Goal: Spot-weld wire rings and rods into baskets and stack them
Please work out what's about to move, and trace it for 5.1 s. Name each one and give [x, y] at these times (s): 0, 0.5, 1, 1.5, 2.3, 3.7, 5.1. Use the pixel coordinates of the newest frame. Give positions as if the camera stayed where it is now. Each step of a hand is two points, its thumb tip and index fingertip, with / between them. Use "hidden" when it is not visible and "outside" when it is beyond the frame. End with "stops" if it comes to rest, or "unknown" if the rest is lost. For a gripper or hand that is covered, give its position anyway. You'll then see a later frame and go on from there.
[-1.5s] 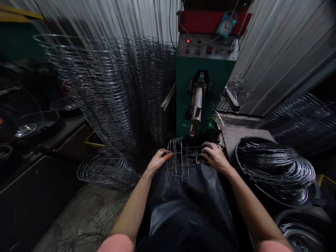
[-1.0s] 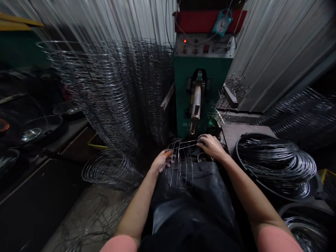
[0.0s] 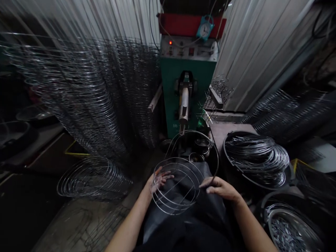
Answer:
round wire basket with hoop handle: [176, 183] [176, 173] [176, 171] [180, 159] [179, 148] [179, 147] [176, 143]
left hand: [162, 167]/[170, 172] [161, 185]/[160, 173] [173, 180]/[168, 172] [180, 156]/[169, 146] [178, 142]/[171, 138] [178, 140]/[171, 135] [173, 135]/[164, 133]
right hand: [205, 192]/[199, 188] [190, 171]/[188, 166] [188, 163]/[187, 158] [190, 142]/[192, 141] [187, 133]/[188, 134] [188, 132]/[189, 133] [184, 127]/[185, 129]

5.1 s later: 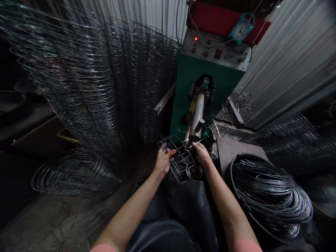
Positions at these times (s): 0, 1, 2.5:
round wire basket with hoop handle: [178, 160] [174, 194] [182, 245]
left hand: [177, 150]/[167, 144] [165, 179]/[161, 176] [176, 167]/[189, 149]
right hand: [192, 142]/[192, 143] [185, 172]/[184, 166] [219, 165]/[214, 159]

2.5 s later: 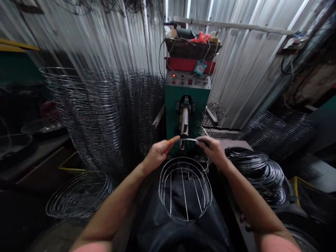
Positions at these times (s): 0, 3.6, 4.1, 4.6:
round wire basket with hoop handle: [185, 188] [181, 203] [173, 212] [168, 190]
left hand: [174, 145]/[179, 135] [157, 208]/[163, 207] [163, 217]/[156, 210] [170, 197]/[160, 191]

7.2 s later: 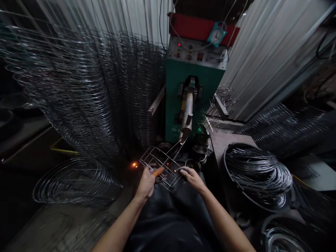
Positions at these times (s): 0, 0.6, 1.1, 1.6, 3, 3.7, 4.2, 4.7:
round wire basket with hoop handle: [161, 167] [159, 177] hidden hidden [160, 188] [160, 188] [165, 178] [164, 172]
left hand: [164, 169]/[155, 166] [160, 211]/[158, 185] unknown
right hand: [180, 172]/[177, 174] [179, 174]/[174, 177] [271, 238]/[267, 234] outside [188, 163]/[188, 169] [188, 163]/[187, 169] [186, 150]/[186, 155] [186, 148]/[184, 150]

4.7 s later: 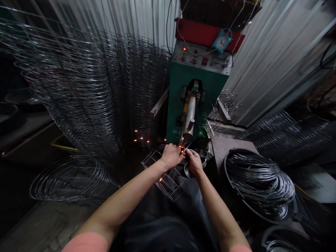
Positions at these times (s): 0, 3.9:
left hand: [183, 155]/[179, 152] outside/[14, 187]
right hand: [187, 151]/[185, 153] [174, 171]/[176, 161]

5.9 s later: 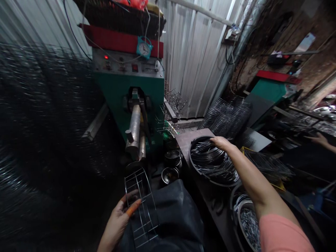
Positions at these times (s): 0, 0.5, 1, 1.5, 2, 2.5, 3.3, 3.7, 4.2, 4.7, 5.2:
shallow round wire basket: [141, 208] [138, 204] [106, 218] [109, 225] [110, 225] [101, 238] [115, 193] [122, 188] [126, 183] stops
curved wire handle hoop: hidden hidden [139, 188] [134, 211] [135, 212] [148, 202] [153, 166] [145, 172] [144, 169] stops
left hand: [142, 200]/[139, 191] [140, 200]/[141, 200] [88, 204]/[113, 204] [113, 213]/[116, 210] [108, 215]/[116, 217] [97, 225]/[102, 228] [110, 179]/[111, 183] [119, 174]/[119, 178] [123, 169]/[123, 173] [124, 165]/[124, 169] [125, 165]/[123, 169]

